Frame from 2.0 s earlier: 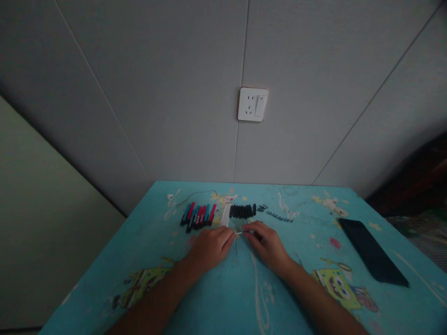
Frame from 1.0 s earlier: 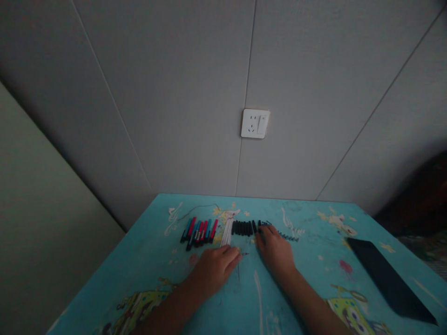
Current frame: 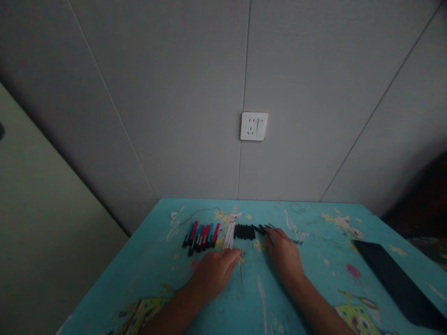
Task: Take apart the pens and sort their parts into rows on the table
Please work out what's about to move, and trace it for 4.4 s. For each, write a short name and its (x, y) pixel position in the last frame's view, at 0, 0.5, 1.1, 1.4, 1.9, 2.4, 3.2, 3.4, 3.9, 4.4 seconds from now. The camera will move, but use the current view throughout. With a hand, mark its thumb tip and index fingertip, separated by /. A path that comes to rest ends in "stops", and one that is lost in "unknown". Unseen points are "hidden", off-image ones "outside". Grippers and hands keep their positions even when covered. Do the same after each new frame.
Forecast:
white pen: (240, 254) (237, 248) (238, 249) (238, 250) (239, 256) (241, 262) (240, 261) (243, 265) stops
black pen grip section: (264, 230) (252, 244) (250, 249) (252, 248) (248, 255) (246, 263) (245, 262) (245, 266) (248, 264) (251, 265)
left hand: (236, 259)/(240, 257) (233, 254)/(237, 251) (233, 255)/(239, 250) (232, 255)/(239, 251) (236, 261)/(240, 256) (237, 264)/(237, 265) (238, 266)/(242, 260) (242, 273)/(244, 264) (240, 268)/(245, 262) (242, 269)/(250, 257)
right hand: (270, 236)/(265, 229) (266, 247)/(260, 243) (264, 251)/(258, 249) (266, 249)/(259, 248) (261, 255)/(254, 253) (251, 267)/(243, 262) (250, 270)/(245, 261) (251, 266)/(251, 273) (254, 265)/(255, 271) (255, 266)/(255, 268)

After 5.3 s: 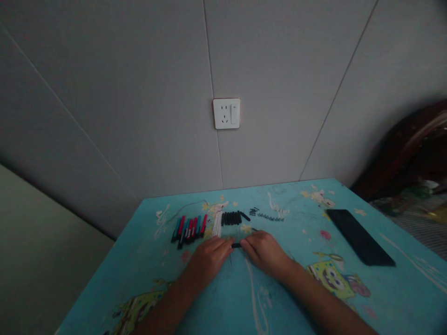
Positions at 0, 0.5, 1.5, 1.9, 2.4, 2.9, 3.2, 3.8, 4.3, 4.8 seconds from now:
silver pen tip: hidden (284, 217) (242, 235) (241, 242) (243, 243) (244, 244) (245, 244) (245, 243) hidden hidden
right hand: (244, 240)/(247, 249) (287, 218)/(284, 214) (248, 239)/(243, 237) (245, 244)/(239, 243) (244, 247)/(243, 249) (244, 248)/(241, 252) (245, 247)/(242, 249) (245, 248)/(243, 246) (245, 251)/(254, 273) (245, 242)/(251, 261)

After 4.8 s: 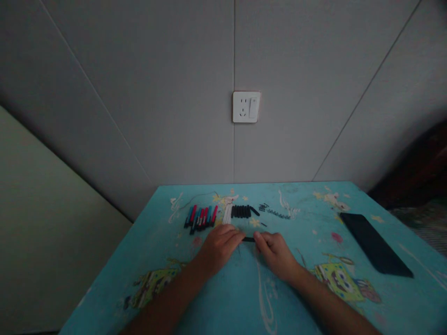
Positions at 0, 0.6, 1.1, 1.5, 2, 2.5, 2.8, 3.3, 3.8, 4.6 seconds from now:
white pen: (247, 239) (260, 242) (258, 238) (257, 239) (256, 241) (256, 241) (256, 241) (256, 248) (255, 249) (249, 238)
black pen grip section: (249, 239) (265, 229) (262, 225) (261, 226) (260, 227) (261, 227) (260, 227) (257, 234) (255, 235) (255, 229)
silver pen tip: hidden (268, 220) (266, 217) (264, 217) (264, 219) (264, 219) (264, 220) (258, 224) (256, 224) (261, 224)
left hand: (243, 243)/(248, 236) (253, 282)/(262, 263) (252, 270)/(252, 263) (252, 276)/(250, 267) (252, 277)/(246, 268) (252, 279)/(245, 269) (251, 277)/(245, 268) (259, 290)/(258, 268) (260, 292)/(251, 273) (245, 251)/(251, 230)
right hand: (255, 235)/(260, 253) (268, 219)/(271, 236) (261, 228)/(260, 242) (260, 229)/(260, 242) (259, 230)/(259, 243) (260, 231)/(257, 242) (260, 230)/(260, 244) (260, 235)/(253, 247) (258, 235)/(253, 248) (259, 232)/(253, 227)

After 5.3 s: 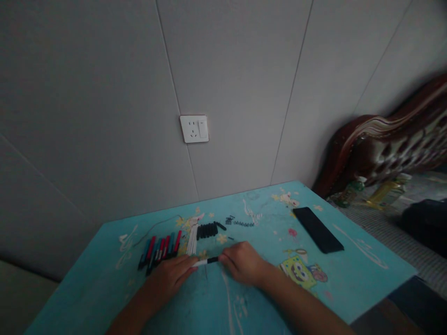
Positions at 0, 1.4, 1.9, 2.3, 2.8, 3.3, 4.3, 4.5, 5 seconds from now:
white pen: (203, 262) hidden (269, 196) stops
pink pen barrel: (177, 242) (177, 245) (180, 235) (202, 247) (214, 267) (214, 261) (211, 252) (212, 255) (214, 260)
left hand: (193, 269)/(201, 261) (181, 248)/(179, 247) (170, 244)/(173, 239) (192, 258)/(199, 248) (206, 274)/(212, 270) (205, 269)/(213, 262) (200, 262)/(206, 253) (203, 264)/(209, 257) (210, 272)/(213, 261)

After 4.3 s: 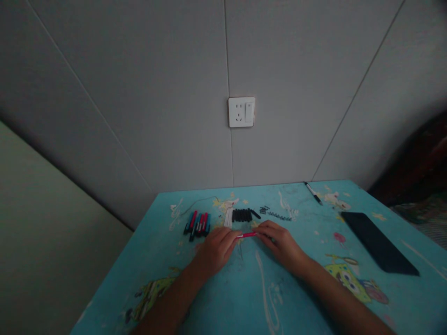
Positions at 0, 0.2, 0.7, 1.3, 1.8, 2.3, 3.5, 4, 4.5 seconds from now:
pink pen barrel: (247, 235) (249, 238) (251, 243) (255, 238) (255, 237) (255, 239) (252, 241) (252, 241) (258, 231)
left hand: (236, 242)/(242, 235) (239, 244)/(244, 239) (246, 253)/(249, 244) (223, 230)/(224, 231) (223, 232)/(224, 229) (223, 230)/(220, 233) (217, 226)/(214, 228) (213, 229)/(213, 231) (212, 230)/(211, 233)
right hand: (260, 236)/(251, 231) (258, 239)/(252, 233) (253, 245)/(251, 245) (255, 240)/(253, 242) (255, 241)/(254, 242) (255, 243)/(253, 245) (252, 248)/(252, 248) (252, 247)/(251, 249) (260, 226)/(258, 231)

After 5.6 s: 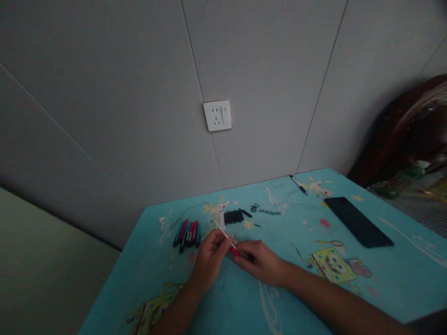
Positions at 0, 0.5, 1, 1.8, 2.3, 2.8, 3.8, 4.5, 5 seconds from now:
pink pen barrel: (235, 252) (237, 249) (237, 248) (226, 244) (218, 239) hidden hidden hidden hidden
white ink refill: (223, 233) (223, 232) (226, 232) (224, 225) (223, 230) (236, 242) stops
small pen spring: (257, 225) (257, 225) (257, 225) (256, 225) (251, 226) (242, 229) (242, 237) stops
left hand: (229, 238)/(229, 240) (228, 238)/(228, 239) (232, 242)/(234, 240) (226, 236)/(230, 232) (225, 235)/(228, 235) (234, 245)/(236, 249) stops
right hand: (237, 261)/(235, 261) (239, 258)/(235, 256) (238, 257)/(232, 250) (259, 226)/(255, 225) (255, 227)/(253, 230) (250, 232)/(244, 232) (247, 239)/(241, 238) stops

